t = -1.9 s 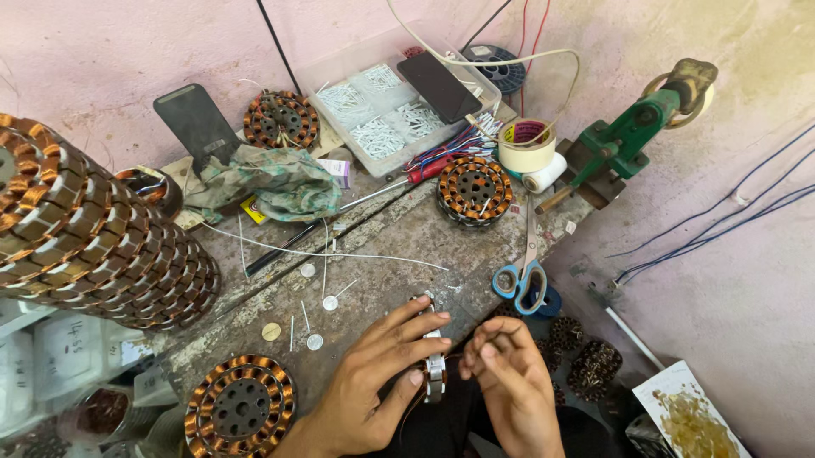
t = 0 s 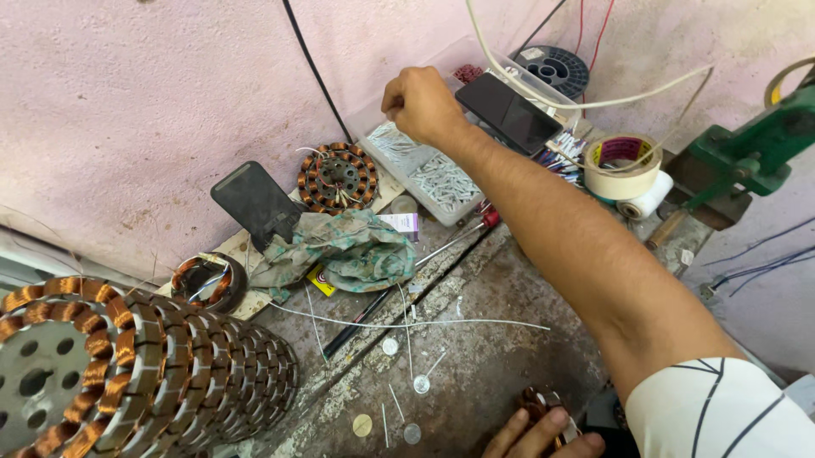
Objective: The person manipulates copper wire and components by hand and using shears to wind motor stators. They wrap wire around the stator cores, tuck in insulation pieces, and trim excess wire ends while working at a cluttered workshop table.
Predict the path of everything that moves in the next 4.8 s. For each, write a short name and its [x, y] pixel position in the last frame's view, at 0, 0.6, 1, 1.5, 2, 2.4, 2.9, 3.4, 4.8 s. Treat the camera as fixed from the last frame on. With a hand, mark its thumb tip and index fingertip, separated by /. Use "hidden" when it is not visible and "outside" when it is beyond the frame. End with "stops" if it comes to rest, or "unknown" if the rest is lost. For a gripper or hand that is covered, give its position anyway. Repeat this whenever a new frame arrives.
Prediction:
copper-wound motor stator: [545, 417] [564, 453] outside outside outside outside outside stops
short white insulation sleeve: hidden hidden [560, 338] outside outside outside outside outside outside
left hand: [586, 456]/[591, 436] outside outside/[590, 453] outside/[581, 430] outside/[567, 437] outside/[572, 443] outside/[570, 446] outside/[571, 448] outside
right hand: [394, 112]/[386, 107] [450, 374]/[446, 372] [575, 360]/[582, 318] outside outside outside outside outside outside

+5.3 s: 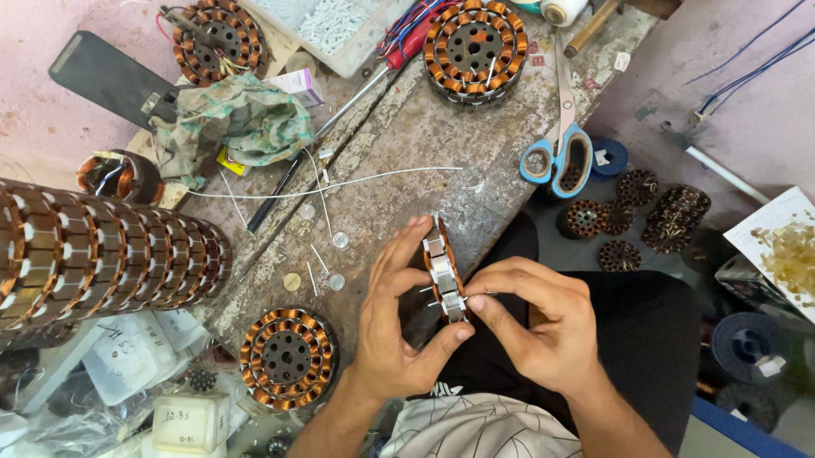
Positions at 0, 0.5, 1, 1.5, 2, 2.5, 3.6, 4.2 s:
copper-wound motor stator: [443, 270] [433, 250] [444, 265] [467, 266] [454, 260] [457, 257] [454, 249] [421, 248]
short white insulation sleeve: [456, 300] [478, 279] hidden hidden hidden hidden hidden hidden
left hand: [472, 326]/[429, 271] [449, 308]/[418, 284] [439, 314]/[422, 307] [433, 312]/[421, 303] [424, 305]/[414, 294] [418, 298]/[408, 285] [418, 295]/[399, 281] [389, 284]/[386, 266]
right hand: [473, 300]/[469, 290] [479, 285]/[479, 271] [495, 313]/[493, 300] [538, 320]/[526, 308] [521, 308]/[509, 301] [526, 314]/[517, 297] [525, 303]/[517, 293] [466, 292]/[469, 281]

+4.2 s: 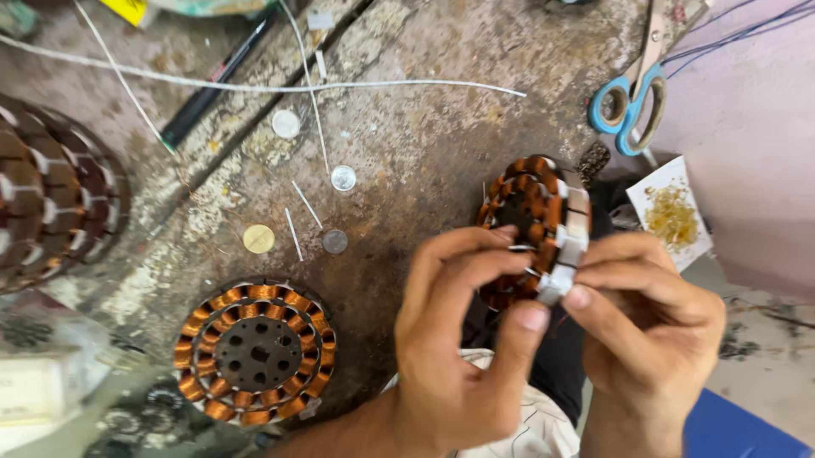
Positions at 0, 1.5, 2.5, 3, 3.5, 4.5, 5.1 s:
copper-wound motor stator: [535, 233] [589, 258] [682, 263] [676, 275] [680, 276] [642, 277] [663, 280]
left hand: [533, 301]/[514, 267] [544, 274]/[537, 271] [720, 329]/[804, 316] [686, 328]/[728, 323] [684, 330]/[697, 321] [638, 303]/[663, 280] [642, 300]/[665, 286]
right hand: [573, 293]/[584, 281] [622, 291]/[626, 281] [624, 297]/[637, 293] [650, 328]/[657, 301] [688, 323]/[702, 322] [645, 310]/[674, 312] [639, 305]/[662, 298]

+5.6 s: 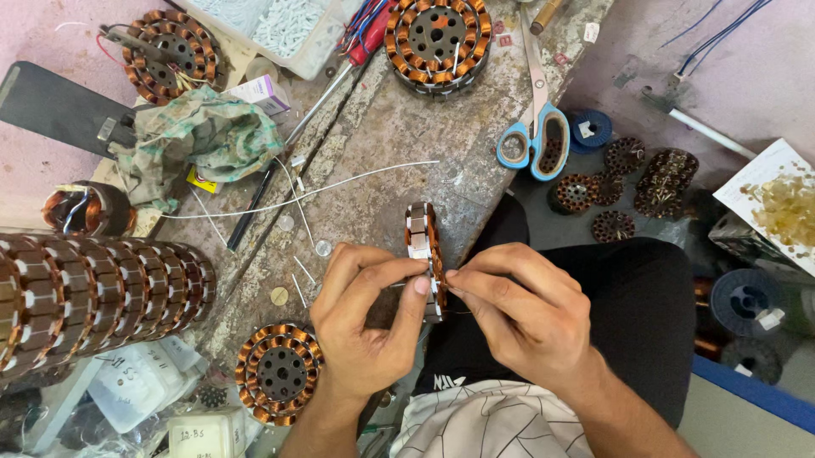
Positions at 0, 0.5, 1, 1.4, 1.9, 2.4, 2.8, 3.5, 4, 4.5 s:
left hand: [422, 277]/[416, 263] [420, 280]/[415, 267] [421, 284]/[419, 269] [423, 298]/[439, 280] [423, 298]/[433, 284] [425, 283]/[423, 272] [427, 280]/[422, 268] [421, 279]/[422, 267] [405, 289]/[423, 263] [403, 290]/[423, 266]
right hand: [455, 280]/[457, 271] [444, 286]/[448, 272] [451, 290]/[454, 278] [453, 290]/[453, 284] [452, 294]/[456, 287] [454, 283]/[452, 272] [451, 284]/[449, 273] [457, 292]/[451, 265] [457, 276]/[452, 263] [468, 285]/[473, 243]

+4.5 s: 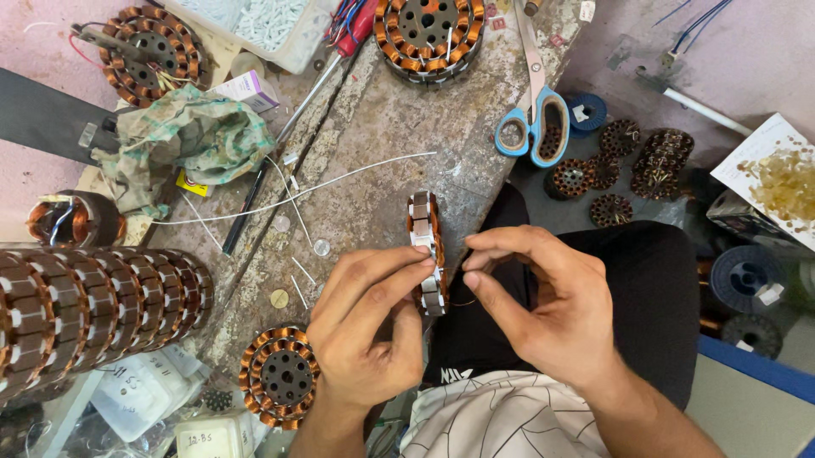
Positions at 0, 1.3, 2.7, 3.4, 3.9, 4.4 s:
copper-wound motor stator: [427, 252] [430, 264] [428, 269] [416, 272] [441, 261] [444, 259]
short white insulation sleeve: hidden [407, 288] [409, 283] [401, 287] [426, 288] [416, 282]
left hand: [403, 288]/[423, 262] [355, 293]/[364, 258] [333, 293]/[323, 282] [414, 339]/[399, 335] [431, 312]/[423, 309] [427, 310]/[427, 303]
right hand: [470, 277]/[473, 234] [467, 277]/[430, 256] [454, 276]/[432, 255] [461, 294]/[450, 255] [472, 303]/[467, 285] [481, 289]/[480, 255]

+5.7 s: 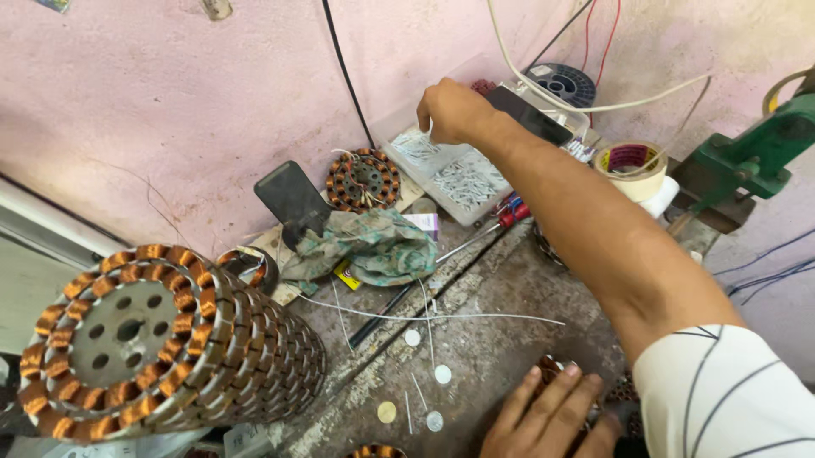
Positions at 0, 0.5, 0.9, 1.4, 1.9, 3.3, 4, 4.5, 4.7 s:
copper-wound motor stator: [563, 392] [573, 394] [581, 395] [593, 397] [644, 416] [642, 420] [654, 436] stops
short white insulation sleeve: hidden hidden hidden hidden [636, 454] [629, 447] outside hidden hidden
right hand: [440, 136]/[425, 130] [438, 116]/[432, 109] [447, 114]/[445, 111] [568, 229]/[588, 196] outside [639, 453]/[639, 438] [674, 451]/[691, 403] outside/[684, 441] outside/[691, 451]

